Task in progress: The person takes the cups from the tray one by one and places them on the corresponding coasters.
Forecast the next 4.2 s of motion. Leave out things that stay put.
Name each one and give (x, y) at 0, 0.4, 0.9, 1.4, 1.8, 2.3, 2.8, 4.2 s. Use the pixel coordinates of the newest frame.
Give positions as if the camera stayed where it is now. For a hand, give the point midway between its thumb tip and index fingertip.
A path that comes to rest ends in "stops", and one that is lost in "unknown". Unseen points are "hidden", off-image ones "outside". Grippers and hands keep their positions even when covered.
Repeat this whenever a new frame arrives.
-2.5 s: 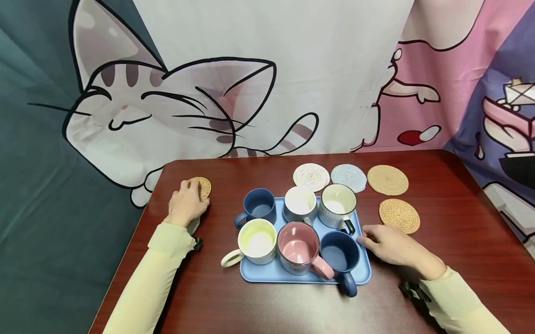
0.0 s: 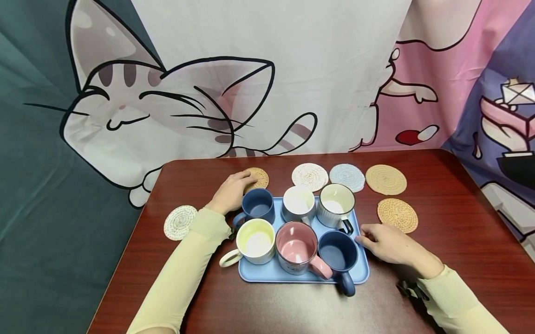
small tan woven coaster: (255, 180) (261, 179) (266, 181) stops
left hand: (256, 187) (261, 186) (263, 187) (265, 188) (262, 187) (240, 191) (213, 207) (188, 224)

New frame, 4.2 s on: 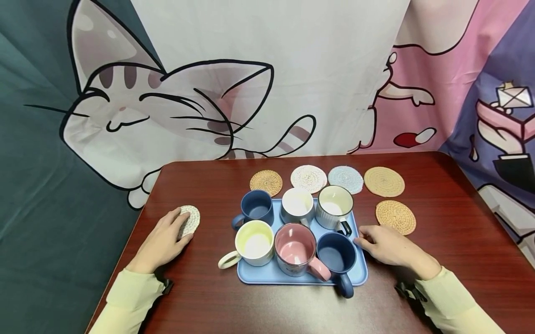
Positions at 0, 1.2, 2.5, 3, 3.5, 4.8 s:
white speckled woven coaster: (184, 222) (216, 199) (232, 186) stops
left hand: (187, 225) (219, 202) (236, 188) (233, 190) (229, 194) (223, 248)

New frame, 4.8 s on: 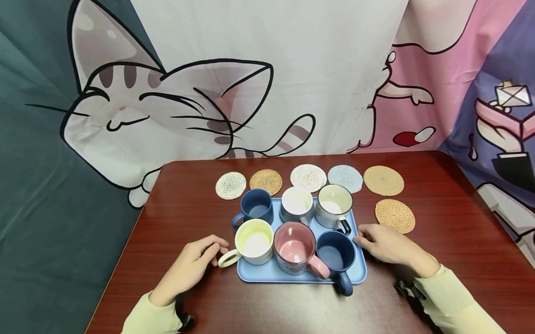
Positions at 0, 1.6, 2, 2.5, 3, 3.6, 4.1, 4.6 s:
pale yellow mug: (254, 241) (254, 241) (255, 241) (253, 242) (248, 244) (234, 247) (211, 239) (203, 224)
left hand: (222, 247) (226, 262) (226, 262) (222, 261) (215, 261) (197, 259) (172, 252) (165, 238)

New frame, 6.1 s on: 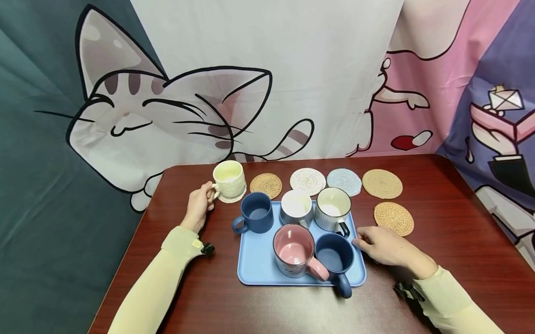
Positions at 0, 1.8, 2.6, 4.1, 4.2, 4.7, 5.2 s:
left hand: (206, 191) (207, 192) (198, 191) (242, 225) (241, 225) stops

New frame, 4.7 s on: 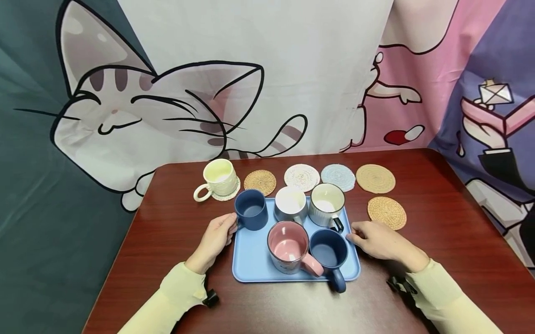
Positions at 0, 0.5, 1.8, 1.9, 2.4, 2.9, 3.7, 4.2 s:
small blue mug: (252, 210) (252, 210) (255, 184) (255, 182) (257, 174) stops
left hand: (232, 224) (231, 223) (236, 196) (237, 194) (243, 186) (244, 185) (246, 186) (235, 204)

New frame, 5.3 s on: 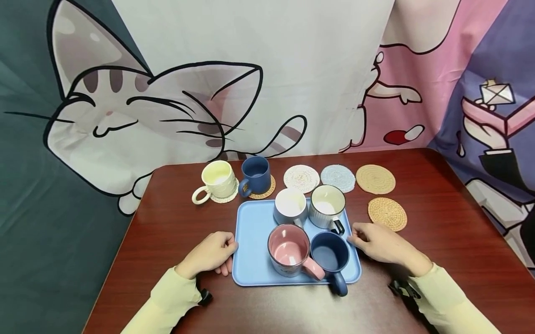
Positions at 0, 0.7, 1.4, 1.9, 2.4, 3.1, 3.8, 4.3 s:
cream mug with black rim and handle: (327, 207) (327, 207) (327, 206) (328, 204) (329, 202) (354, 184) (377, 169) (382, 169)
right hand: (355, 241) (346, 226) (335, 229) (340, 223) (349, 217) (378, 198) (401, 179) (407, 178)

